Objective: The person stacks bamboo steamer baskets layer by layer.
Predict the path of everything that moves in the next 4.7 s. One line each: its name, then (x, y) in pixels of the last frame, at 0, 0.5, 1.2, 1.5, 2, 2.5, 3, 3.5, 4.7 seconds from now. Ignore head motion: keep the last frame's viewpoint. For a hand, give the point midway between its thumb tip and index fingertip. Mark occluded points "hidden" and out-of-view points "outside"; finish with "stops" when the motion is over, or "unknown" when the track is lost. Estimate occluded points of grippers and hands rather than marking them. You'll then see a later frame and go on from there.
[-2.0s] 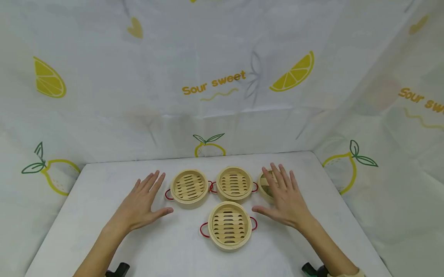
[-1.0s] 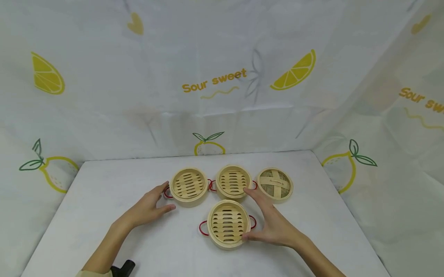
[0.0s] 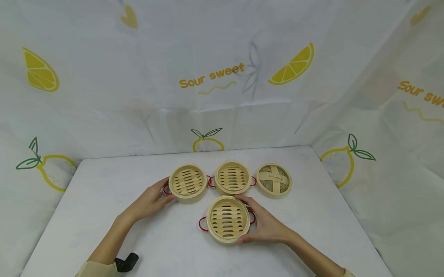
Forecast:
bamboo steamer basket with red handles: (228, 220) (228, 220) (228, 220) (229, 220) (228, 220) (222, 215) (216, 206) (212, 199) (200, 188)
right hand: (241, 219) (238, 221) (236, 220) (237, 219) (237, 220) (232, 215) (225, 207) (222, 200) (209, 189)

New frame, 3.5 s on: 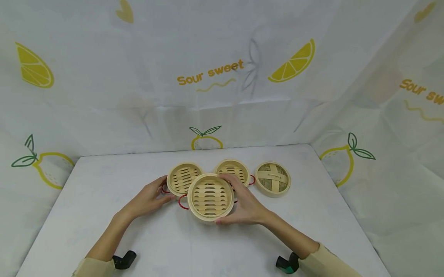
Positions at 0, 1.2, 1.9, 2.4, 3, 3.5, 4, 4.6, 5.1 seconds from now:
bamboo steamer basket with red handles: (210, 198) (198, 187) (190, 181) (187, 179) (186, 177) stops
right hand: (220, 199) (208, 188) (199, 182) (196, 179) (195, 177) stops

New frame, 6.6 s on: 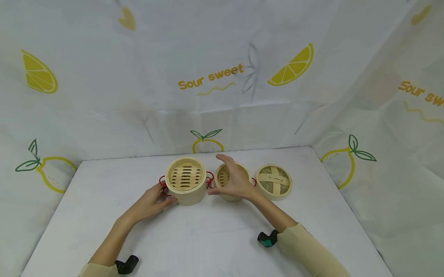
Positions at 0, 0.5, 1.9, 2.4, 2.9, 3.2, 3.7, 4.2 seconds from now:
bamboo steamer basket with red handles: (232, 180) (232, 180) (232, 180) (232, 180) (234, 179) (236, 178) (239, 173) (237, 169)
right hand: (217, 174) (226, 175) (237, 179) (236, 179) (237, 179) (240, 177) (244, 173) (241, 168)

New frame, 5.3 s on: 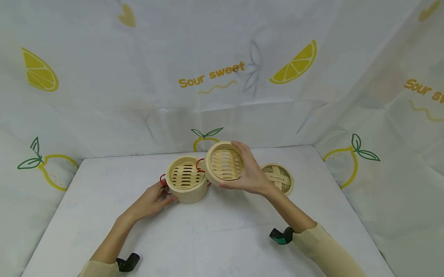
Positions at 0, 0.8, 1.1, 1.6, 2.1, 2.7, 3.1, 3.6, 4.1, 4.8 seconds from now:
bamboo steamer basket with red handles: (225, 164) (212, 161) (208, 161) (198, 164) (194, 164) (189, 165) (187, 166) (185, 166) stops
right hand: (230, 163) (219, 161) (213, 162) (204, 164) (200, 164) (195, 165) (193, 165) (189, 166) stops

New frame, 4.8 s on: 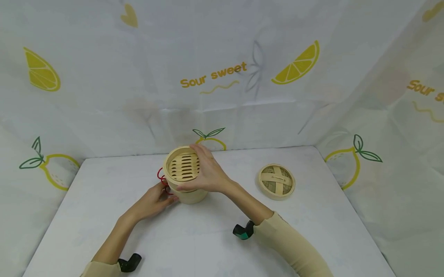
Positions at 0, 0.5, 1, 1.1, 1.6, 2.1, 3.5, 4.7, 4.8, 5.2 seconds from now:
right hand: (188, 166) (188, 167) (188, 166) (188, 166) (189, 166) (198, 166) (232, 172) (266, 172) (269, 172) (277, 172)

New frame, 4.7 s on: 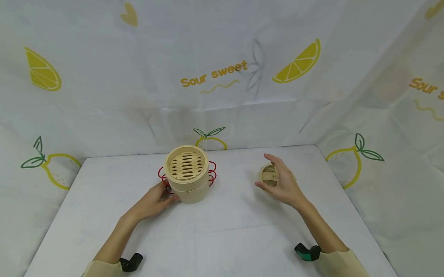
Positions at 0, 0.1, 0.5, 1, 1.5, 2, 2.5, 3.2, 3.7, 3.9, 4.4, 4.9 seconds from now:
woven bamboo steamer lid: (277, 180) (277, 180) (277, 180) (277, 180) (277, 180) (277, 180) (277, 180) (275, 181) (271, 177) (267, 175) (259, 171) (250, 166)
right hand: (266, 171) (269, 171) (278, 172) (282, 175) (283, 178) (283, 178) (283, 178) (283, 177) (281, 174) (278, 172) (270, 169) (261, 163)

